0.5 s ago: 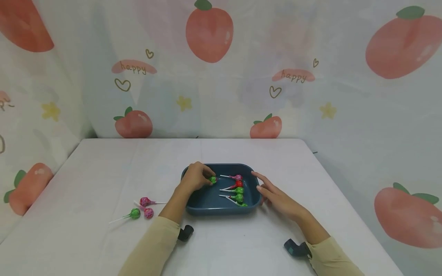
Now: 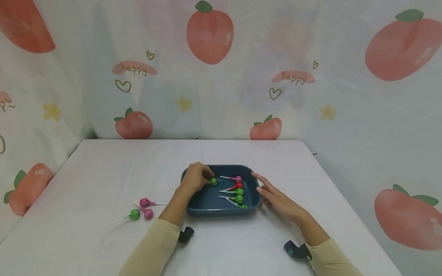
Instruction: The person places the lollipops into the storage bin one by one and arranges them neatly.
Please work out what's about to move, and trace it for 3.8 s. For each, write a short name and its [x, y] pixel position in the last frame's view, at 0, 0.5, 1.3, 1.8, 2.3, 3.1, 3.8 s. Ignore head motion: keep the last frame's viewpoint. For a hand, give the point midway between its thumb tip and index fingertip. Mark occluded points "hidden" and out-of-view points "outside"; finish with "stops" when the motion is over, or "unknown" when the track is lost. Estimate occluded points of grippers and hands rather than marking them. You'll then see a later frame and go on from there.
left hand: [219, 179] [220, 177] [216, 181] [193, 177] [172, 184] [162, 193] [156, 194]

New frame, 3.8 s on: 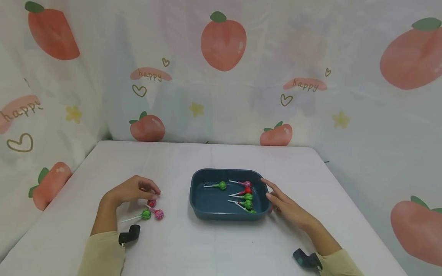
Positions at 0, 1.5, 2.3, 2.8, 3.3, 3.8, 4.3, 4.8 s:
pink lollipop: [152, 202] [155, 195] [170, 177] [185, 174] [201, 177] [215, 184] [219, 188] [223, 189]
left hand: [166, 195] [165, 194] [181, 178] [195, 174] [211, 179] [225, 185] [229, 187] [232, 190]

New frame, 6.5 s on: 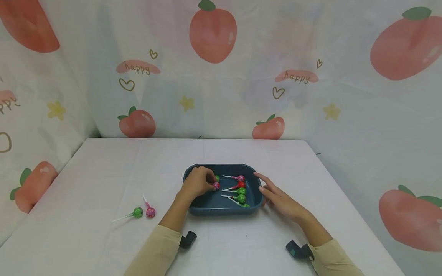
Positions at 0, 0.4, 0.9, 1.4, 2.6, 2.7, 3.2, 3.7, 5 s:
left hand: [224, 185] [224, 185] [222, 182] [221, 182] [176, 183] [172, 184] [163, 195] [163, 207] [162, 209]

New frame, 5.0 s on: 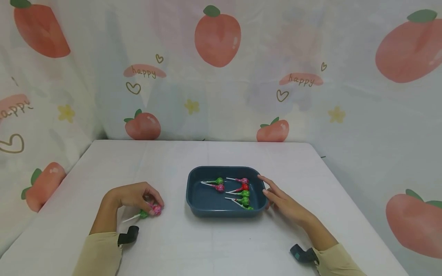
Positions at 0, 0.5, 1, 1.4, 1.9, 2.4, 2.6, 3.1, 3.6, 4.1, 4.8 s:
pink lollipop: [156, 209] [158, 204] [166, 180] [172, 177] [184, 174] [195, 177] [200, 177] [211, 182] [217, 188] [220, 190] [220, 193]
left hand: [167, 210] [168, 204] [176, 180] [183, 176] [196, 175] [206, 177] [211, 178] [222, 183] [226, 187] [229, 191] [229, 193]

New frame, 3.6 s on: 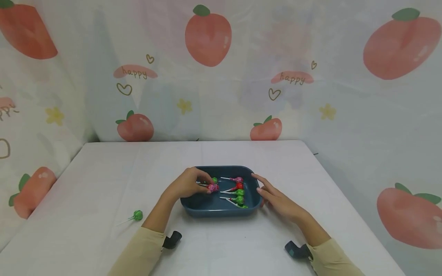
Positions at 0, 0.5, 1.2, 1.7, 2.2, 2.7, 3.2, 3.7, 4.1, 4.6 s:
left hand: [220, 187] [223, 190] [223, 193] [222, 192] [222, 192] [222, 185] [220, 186] [213, 185] [202, 185] [179, 190]

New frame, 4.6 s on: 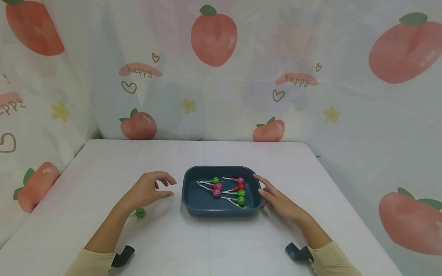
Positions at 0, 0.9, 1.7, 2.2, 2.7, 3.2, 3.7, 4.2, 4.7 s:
green lollipop: [139, 213] [140, 211] [135, 213] [135, 214] [137, 207] [144, 199] [159, 192] [171, 186] [185, 184]
left hand: [182, 189] [156, 211] [147, 215] [145, 215] [148, 210] [156, 202] [170, 195] [182, 190] [195, 187]

